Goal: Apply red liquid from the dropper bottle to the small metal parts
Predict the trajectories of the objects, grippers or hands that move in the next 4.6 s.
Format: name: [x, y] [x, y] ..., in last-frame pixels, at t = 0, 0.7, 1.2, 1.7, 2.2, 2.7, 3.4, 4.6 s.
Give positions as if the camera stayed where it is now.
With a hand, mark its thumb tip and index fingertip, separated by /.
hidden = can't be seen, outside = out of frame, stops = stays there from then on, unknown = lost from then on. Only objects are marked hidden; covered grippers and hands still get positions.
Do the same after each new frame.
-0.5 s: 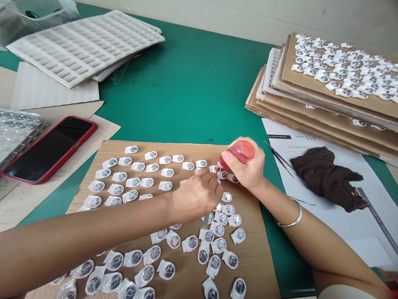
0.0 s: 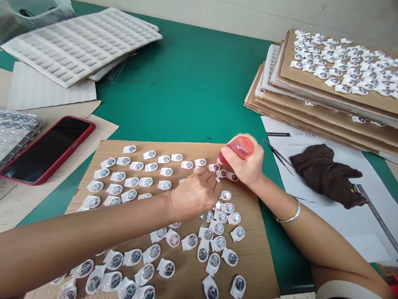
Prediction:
red dropper bottle: [236, 150] [240, 153] [239, 158] [263, 167] [252, 170] [249, 169] [247, 175] [246, 174]
metal tweezers: [206, 213] [204, 204] [203, 179] [204, 170] [202, 175] [201, 176] [204, 172] [200, 165]
left hand: [212, 185]/[211, 190] [212, 183]/[211, 190] [213, 176]/[212, 184] [212, 172]/[212, 180] [208, 176]/[213, 182] [206, 177]/[211, 184] [207, 174]/[214, 180] [207, 170]/[212, 175]
right hand: [221, 148]/[231, 148] [223, 153]/[235, 150] [219, 162]/[232, 154] [245, 166]/[263, 148] [236, 167]/[244, 162] [233, 168]/[242, 162] [228, 175]/[239, 167] [229, 173]/[238, 166]

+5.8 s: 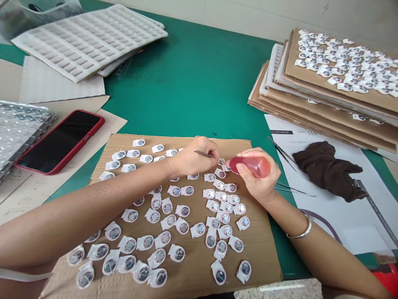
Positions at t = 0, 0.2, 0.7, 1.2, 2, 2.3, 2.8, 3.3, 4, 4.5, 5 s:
red dropper bottle: [251, 166] [252, 166] [280, 156] [270, 157] [249, 163] [249, 164] [249, 163] [250, 163] [253, 165] [254, 168] [255, 171]
metal tweezers: [206, 155] [205, 155] [203, 175] [206, 181] [207, 215] [207, 215] [207, 215] [207, 214] [207, 213] [208, 191] [208, 186]
left hand: [214, 161]/[218, 166] [215, 161]/[218, 165] [215, 177]/[219, 182] [216, 180]/[218, 189] [216, 191]/[214, 197] [217, 191]/[214, 197] [217, 191]/[214, 197] [217, 191]/[214, 198] [215, 190]/[214, 199] [219, 184]/[216, 193] [217, 183]/[217, 191]
right hand: [236, 165]/[245, 157] [236, 165]/[245, 158] [284, 147]/[275, 149] [267, 151]/[263, 150] [233, 162]/[240, 159] [233, 162]/[240, 158] [234, 162]/[241, 158] [234, 162]/[242, 158] [235, 163]/[245, 160] [236, 167]/[246, 163] [234, 173]/[246, 167]

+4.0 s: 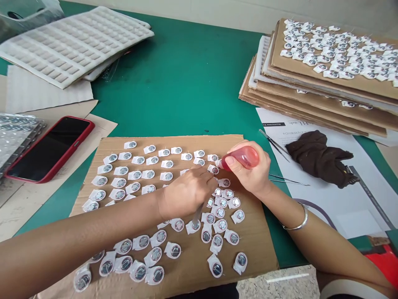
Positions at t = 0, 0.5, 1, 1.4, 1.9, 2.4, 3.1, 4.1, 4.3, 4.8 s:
red dropper bottle: [241, 159] [243, 162] [244, 165] [244, 166] [244, 166] [243, 165] [243, 166] [241, 167] [241, 167] [273, 146]
metal tweezers: [200, 209] [200, 188] [200, 183] [199, 184] [198, 179] [196, 170] [194, 166] [194, 165] [194, 165] [191, 158]
left hand: [207, 187]/[207, 196] [210, 180]/[208, 190] [209, 179]/[209, 188] [208, 180]/[208, 187] [208, 178]/[212, 185] [207, 174]/[212, 180] [206, 172]/[211, 178] [206, 172]/[211, 176] [206, 172]/[211, 176] [209, 169]/[210, 172]
right hand: [225, 159]/[233, 155] [225, 162]/[235, 158] [223, 168]/[235, 162] [225, 167]/[236, 162] [226, 168]/[235, 162] [227, 167]/[235, 163] [227, 167]/[235, 164] [225, 168]/[232, 164] [225, 168]/[232, 163] [282, 133]/[268, 144]

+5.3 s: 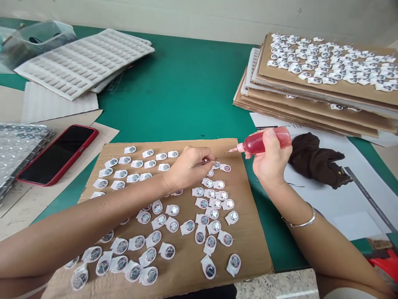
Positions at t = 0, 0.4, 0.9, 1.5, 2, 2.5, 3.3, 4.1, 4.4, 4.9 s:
red dropper bottle: [264, 141] [287, 138] [294, 139] [287, 140] [285, 140] [267, 142] [235, 155] stops
metal tweezers: [203, 163] [211, 149] [214, 156] [201, 174] [201, 173] [202, 176] [207, 209] stops
left hand: [212, 163]/[215, 167] [228, 153]/[225, 155] [231, 161]/[228, 162] [213, 174]/[215, 177] [212, 173]/[214, 177] [209, 174]/[211, 183] [209, 186]/[212, 190] stops
right hand: [268, 131]/[264, 139] [306, 123]/[291, 134] [314, 124]/[300, 135] [303, 126]/[294, 136] [297, 126]/[288, 135] [271, 130]/[265, 139] [221, 154]/[230, 152] stops

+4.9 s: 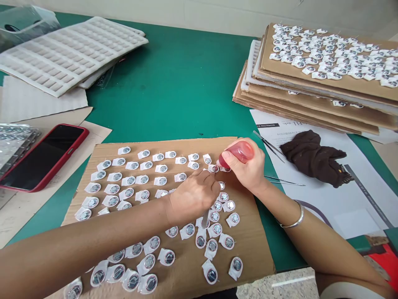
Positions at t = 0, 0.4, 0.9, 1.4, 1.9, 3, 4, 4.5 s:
red dropper bottle: [237, 154] [238, 153] [239, 155] [241, 158] [242, 161] stops
metal tweezers: [207, 212] [206, 211] [202, 182] [201, 170] [198, 168] [197, 167] [196, 164] [196, 163]
left hand: [210, 187]/[212, 192] [210, 188]/[212, 192] [210, 177]/[211, 186] [211, 171]/[211, 180] [210, 170]/[211, 178] [210, 170]/[211, 177] stops
right hand: [222, 153]/[231, 150] [223, 152]/[233, 149] [224, 154]/[235, 151] [223, 161]/[235, 155] [224, 163]/[235, 159] stops

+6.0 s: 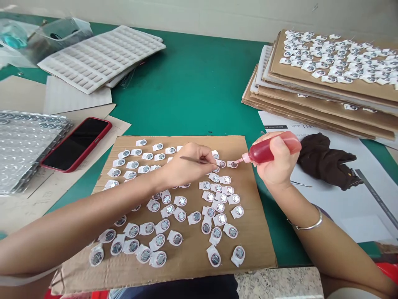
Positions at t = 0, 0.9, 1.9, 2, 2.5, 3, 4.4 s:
red dropper bottle: [271, 149] [254, 155] [237, 163] [237, 163] [237, 163] [237, 162] [240, 169]
metal tweezers: [195, 160] [198, 188] [204, 227] [204, 227] [204, 227] [204, 226] [201, 191]
left hand: [215, 168]/[215, 171] [207, 185]/[207, 195] [214, 198]/[211, 202] [214, 198]/[211, 202] [213, 197]/[211, 203] [213, 198]/[211, 204] [210, 187]/[213, 195]
right hand: [267, 140]/[262, 147] [247, 150]/[247, 150] [221, 165]/[228, 161] [222, 164]/[228, 161] [222, 164]/[228, 161] [223, 162]/[229, 160] [223, 174]/[231, 166]

